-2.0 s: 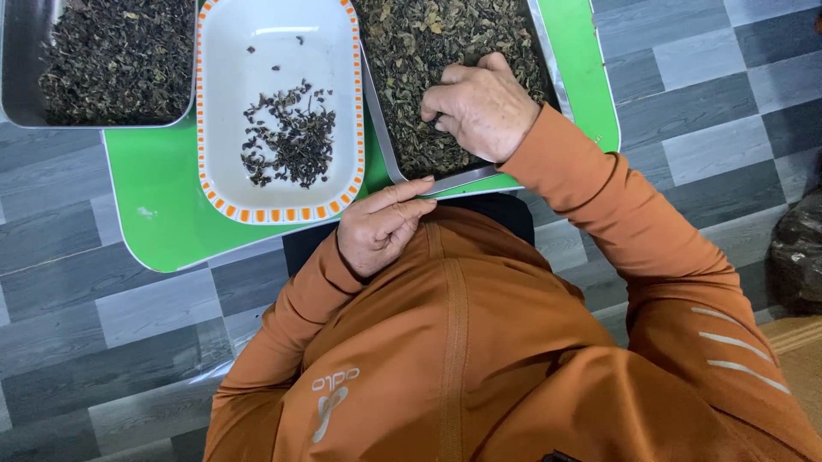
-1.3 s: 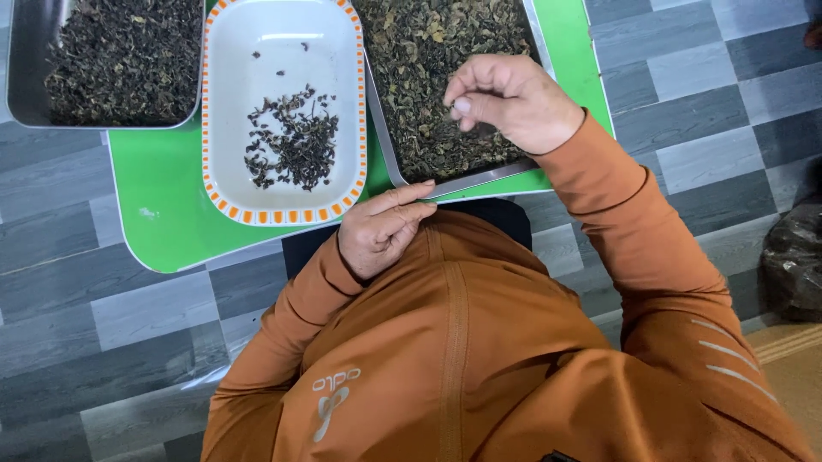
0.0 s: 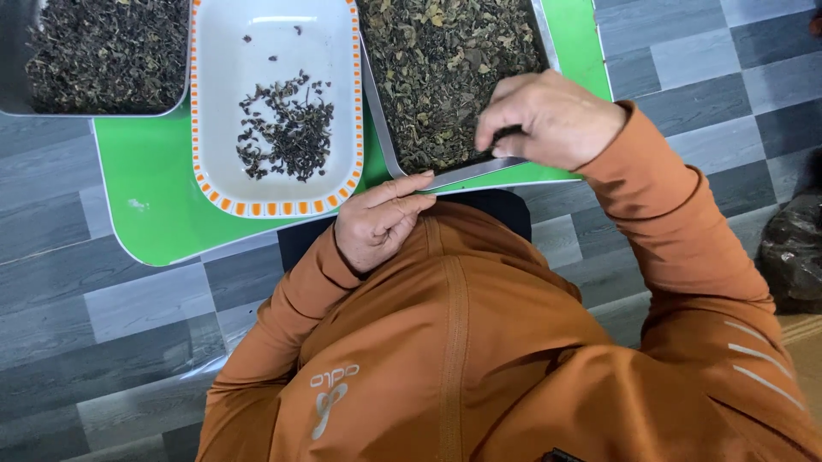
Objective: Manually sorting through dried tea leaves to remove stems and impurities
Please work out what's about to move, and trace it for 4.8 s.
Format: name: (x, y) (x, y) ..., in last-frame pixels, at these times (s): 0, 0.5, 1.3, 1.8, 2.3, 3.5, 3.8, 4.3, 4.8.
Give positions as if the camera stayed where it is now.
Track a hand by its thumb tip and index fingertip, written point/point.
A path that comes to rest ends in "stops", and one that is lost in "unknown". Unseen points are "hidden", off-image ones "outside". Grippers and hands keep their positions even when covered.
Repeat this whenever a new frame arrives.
right hand: (493, 151)/(479, 150) (476, 71)/(473, 74) (514, 92)/(492, 101) (482, 118)/(481, 118) (455, 104)/(453, 95) (453, 120)/(444, 113) (472, 126)/(465, 130) (464, 145)/(445, 139) (465, 107)/(465, 103)

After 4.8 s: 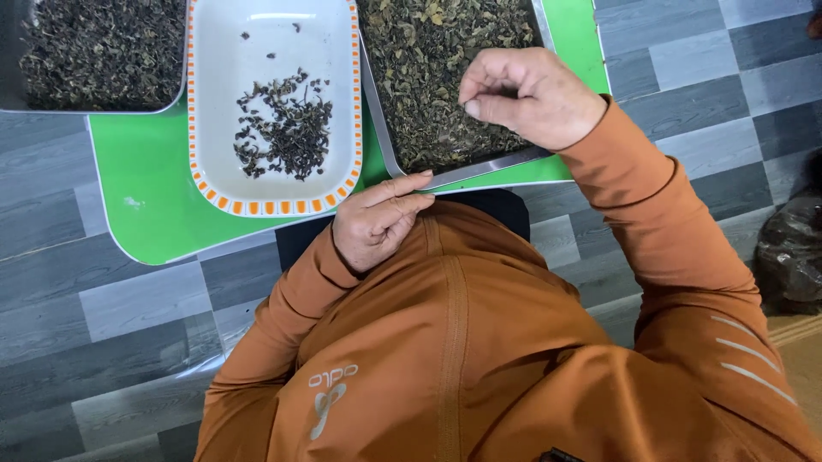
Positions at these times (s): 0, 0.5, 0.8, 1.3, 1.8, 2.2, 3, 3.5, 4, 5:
small dark tea fragment: hidden hidden hidden (455, 109) (384, 100) hidden hidden hidden hidden hidden
right hand: (465, 107)/(465, 103) (446, 131)/(442, 141) (454, 138)/(451, 143) (456, 109)/(462, 106) (386, 98)/(386, 95) (319, 98)/(328, 96) (462, 107)/(472, 100) (480, 114)/(471, 115) (444, 108)/(442, 112) (465, 94)/(458, 105)

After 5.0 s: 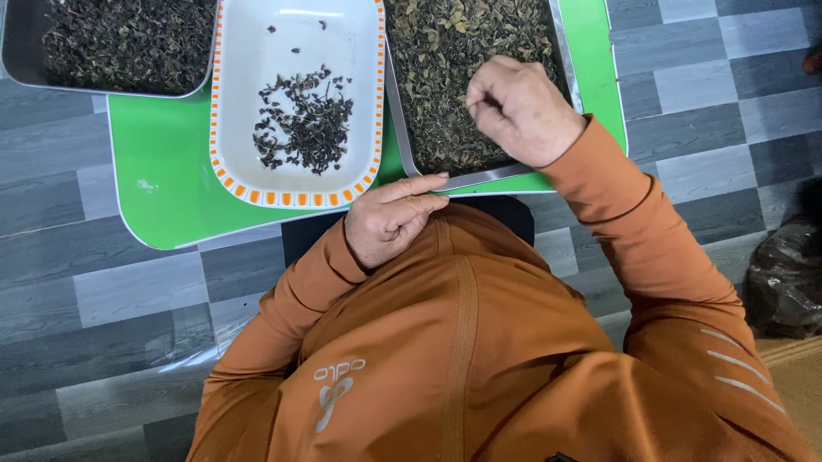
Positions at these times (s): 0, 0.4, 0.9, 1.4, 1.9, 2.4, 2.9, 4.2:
right hand: (484, 101)/(477, 111) (378, 77)/(373, 82) (425, 96)/(414, 102) (479, 125)/(481, 118) (490, 124)/(485, 109) (465, 94)/(449, 88) (496, 77)/(499, 80) (490, 108)/(495, 113)

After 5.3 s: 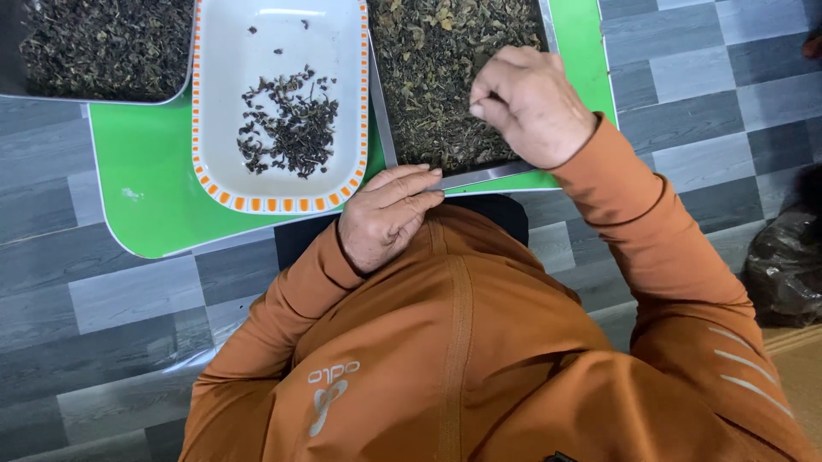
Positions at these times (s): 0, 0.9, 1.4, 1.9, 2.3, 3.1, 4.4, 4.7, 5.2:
right hand: (475, 105)/(483, 108) (477, 112)/(470, 109) (450, 130)/(450, 125) (477, 101)/(478, 80) (483, 89)/(474, 79) (367, 36)/(370, 42) (491, 64)/(469, 87) (472, 128)/(469, 118) (459, 92)/(453, 72)

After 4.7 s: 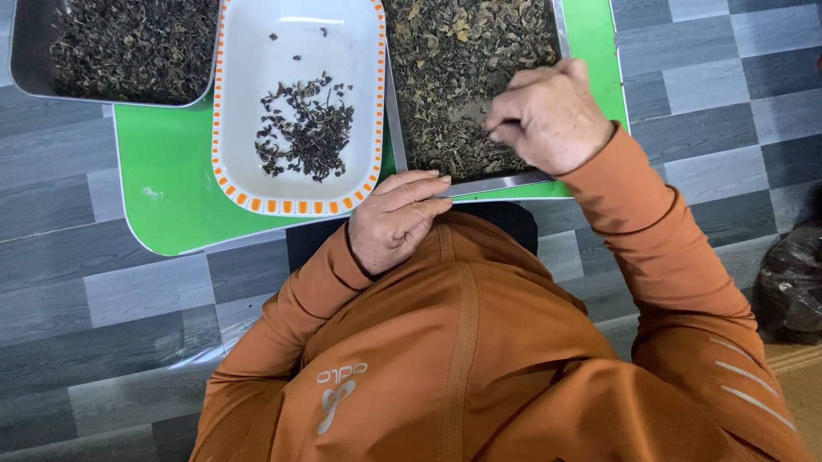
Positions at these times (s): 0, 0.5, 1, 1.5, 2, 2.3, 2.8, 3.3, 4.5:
right hand: (486, 135)/(484, 126) (474, 99)/(469, 80) (499, 70)/(507, 77) (471, 96)/(468, 83) (509, 67)/(499, 80) (474, 98)/(473, 78) (493, 87)/(486, 86) (480, 80)/(476, 79) (500, 115)/(495, 114)

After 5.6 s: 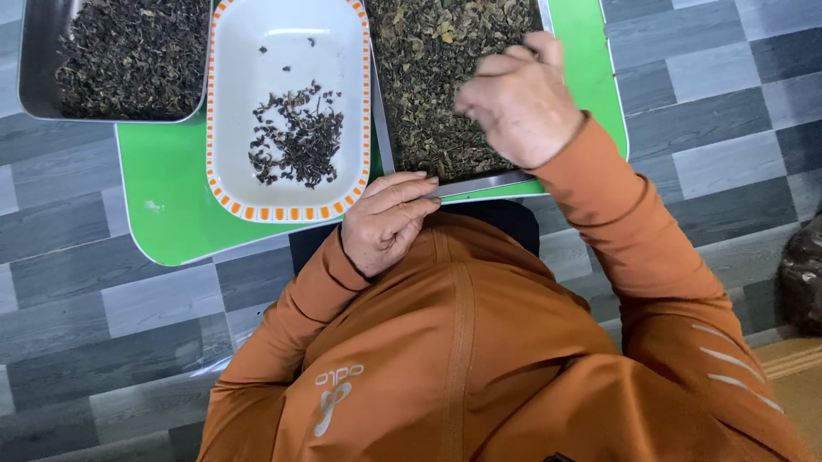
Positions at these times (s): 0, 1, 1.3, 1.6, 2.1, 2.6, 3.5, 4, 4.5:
right hand: (467, 101)/(453, 110) (447, 103)/(429, 94) (410, 126)/(417, 96) (428, 94)/(437, 89) (456, 74)/(454, 94) (453, 76)/(448, 95) (435, 111)/(434, 103) (422, 105)/(427, 110) (460, 72)/(460, 70)

